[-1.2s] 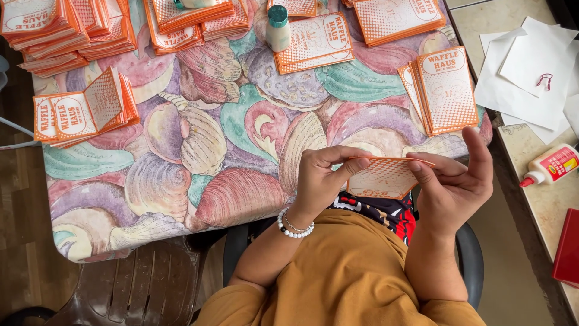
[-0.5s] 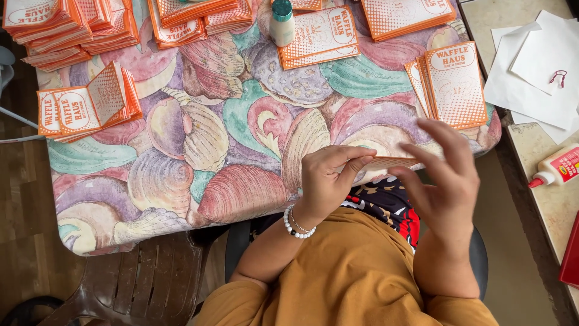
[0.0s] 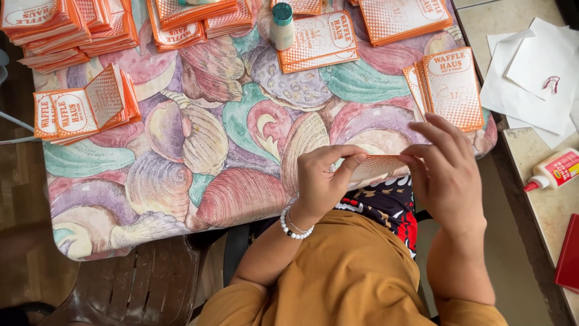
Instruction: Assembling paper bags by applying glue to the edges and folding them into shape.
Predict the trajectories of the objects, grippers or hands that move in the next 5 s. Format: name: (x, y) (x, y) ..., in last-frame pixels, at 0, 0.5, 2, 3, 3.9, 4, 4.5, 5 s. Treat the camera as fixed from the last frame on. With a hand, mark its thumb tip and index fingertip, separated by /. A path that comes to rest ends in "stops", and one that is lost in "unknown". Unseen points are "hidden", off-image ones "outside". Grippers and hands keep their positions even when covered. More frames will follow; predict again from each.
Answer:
orange and white Waffle Haus paper bag: (378, 167) (385, 157) (410, 153) (352, 127) (341, 105) (341, 104) (442, 86) (458, 84)
left hand: (363, 154)/(363, 153) (342, 143)/(345, 131) (351, 130)/(352, 125) (340, 105)/(345, 104) (309, 90)/(310, 90) (290, 89)/(293, 91) (344, 100)/(371, 104) (459, 73)/(421, 70)
right hand: (406, 153)/(408, 152) (406, 150)/(434, 121) (462, 139)/(511, 115) (352, 104)/(358, 103) (376, 91)/(379, 95) (419, 92)/(418, 92) (438, 100)/(452, 87) (460, 104)/(477, 76)

